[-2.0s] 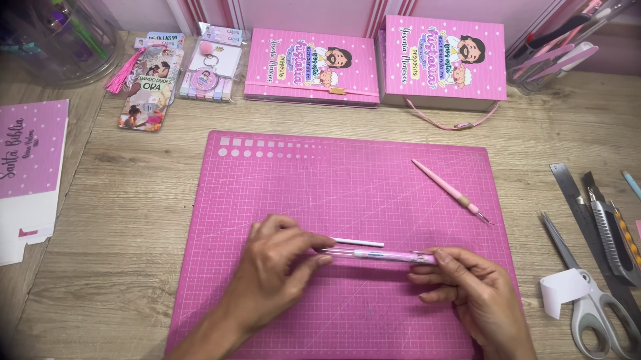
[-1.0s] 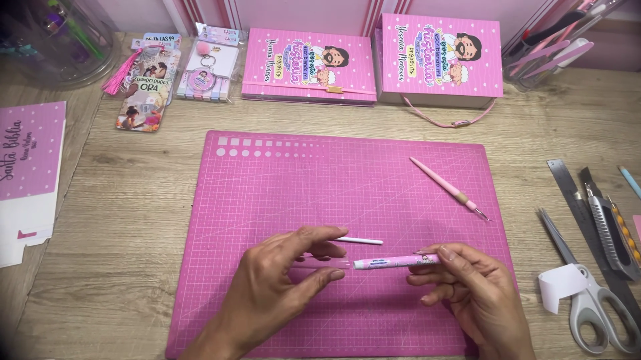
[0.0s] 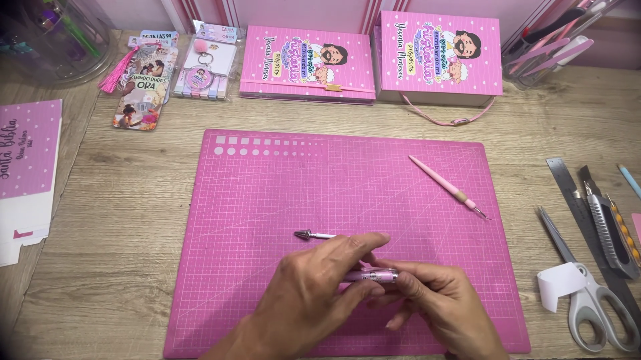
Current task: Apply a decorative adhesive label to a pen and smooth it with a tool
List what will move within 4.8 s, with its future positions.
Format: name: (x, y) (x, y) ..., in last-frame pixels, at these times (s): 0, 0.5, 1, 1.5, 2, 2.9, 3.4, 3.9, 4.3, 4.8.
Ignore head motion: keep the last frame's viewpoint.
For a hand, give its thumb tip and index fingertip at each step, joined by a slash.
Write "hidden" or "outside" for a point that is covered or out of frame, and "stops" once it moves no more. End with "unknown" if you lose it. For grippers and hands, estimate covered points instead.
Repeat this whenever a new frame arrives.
pen with pink printed label: (361, 275) (371, 269) (369, 269) (381, 274) (380, 290) (372, 285) (374, 281) (391, 277) (393, 275) (399, 278)
clear plastic pen barrel: (356, 275) (368, 270) (364, 269) (375, 274) (374, 288) (367, 284) (371, 282) (378, 278) (349, 275) (337, 277)
left hand: (380, 286)/(384, 238) (386, 288)/(389, 231) (359, 283)/(356, 262) (360, 292)/(364, 259) (364, 307)/(364, 271) (361, 297)/(361, 279) (365, 301)/(365, 275) (345, 283)/(338, 288) (316, 280)/(318, 272) (317, 293)/(309, 271)
right hand: (396, 280)/(372, 263) (405, 274)/(386, 257) (417, 269)/(402, 265) (424, 284)/(413, 258) (422, 303)/(430, 283) (433, 282)/(420, 273) (421, 277)/(412, 264) (431, 270)/(428, 259) (442, 277)/(434, 264) (450, 282)/(442, 268)

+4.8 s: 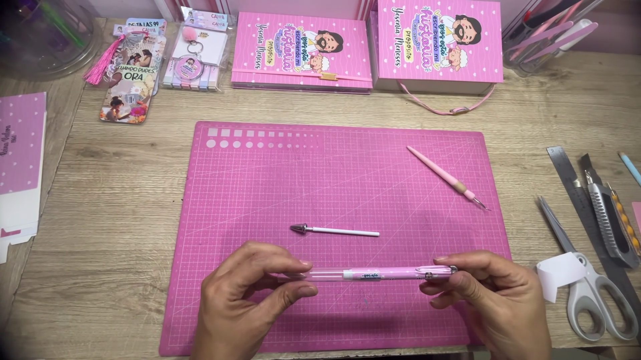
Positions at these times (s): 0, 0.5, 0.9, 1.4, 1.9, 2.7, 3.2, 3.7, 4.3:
pen with pink printed label: (399, 273) (395, 276) (397, 273) (393, 271) (387, 271) (374, 271) (370, 273) (369, 273) (404, 254)
clear plastic pen barrel: (335, 275) (333, 279) (344, 280) (350, 277) (348, 275) (342, 274) (345, 274) (345, 275) (294, 258)
left hand: (315, 291)/(306, 269) (317, 294)/(304, 270) (335, 303)/(306, 254) (342, 297)/(308, 255) (339, 294)/(324, 268) (330, 294)/(313, 269) (333, 294)/(317, 269) (333, 293)/(319, 270) (284, 273)/(271, 255)
right hand: (451, 277)/(442, 263) (450, 280)/(440, 264) (447, 270)/(433, 258) (441, 269)/(427, 260) (445, 270)/(432, 260) (438, 268)/(423, 265) (435, 271)/(419, 265) (436, 271)/(417, 261) (462, 260)/(448, 248)

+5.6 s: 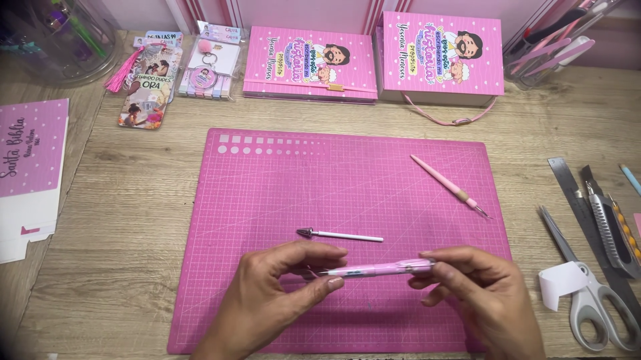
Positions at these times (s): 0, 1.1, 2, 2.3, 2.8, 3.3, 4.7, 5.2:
pen with pink printed label: (381, 268) (393, 241) (426, 243) (423, 243) (393, 251) (392, 258) stops
clear plastic pen barrel: (369, 270) (389, 242) (421, 242) (419, 243) (389, 251) (388, 258) stops
white pen refill with metal tip: (340, 236) (340, 236) (339, 237) (342, 241) (338, 257) (338, 262) (338, 264) (338, 267)
left hand: (343, 287)/(344, 254) (351, 277)/(340, 210) (308, 244)/(305, 235) (313, 247)/(309, 238) (349, 269)/(342, 249) (349, 273)/(345, 252) (345, 276)/(341, 255) (345, 280)/(340, 260)
right hand: (434, 270)/(422, 258) (445, 251)/(432, 240) (472, 249)/(461, 238) (468, 250)/(457, 239) (442, 255)/(433, 242) (439, 265)/(432, 248) (429, 276)/(425, 256) (427, 265)/(426, 272)

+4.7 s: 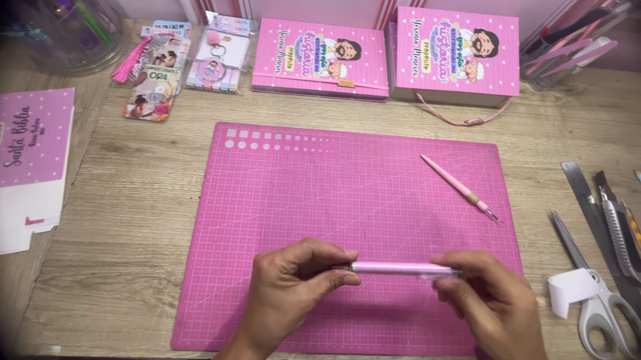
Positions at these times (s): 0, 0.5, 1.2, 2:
left hand: (355, 280)/(352, 258) (356, 284)/(351, 263) (344, 261)/(338, 298) (346, 268)/(336, 276)
right hand: (440, 281)/(435, 260) (438, 270)/(436, 276) (442, 274)/(439, 268) (436, 268)/(420, 247)

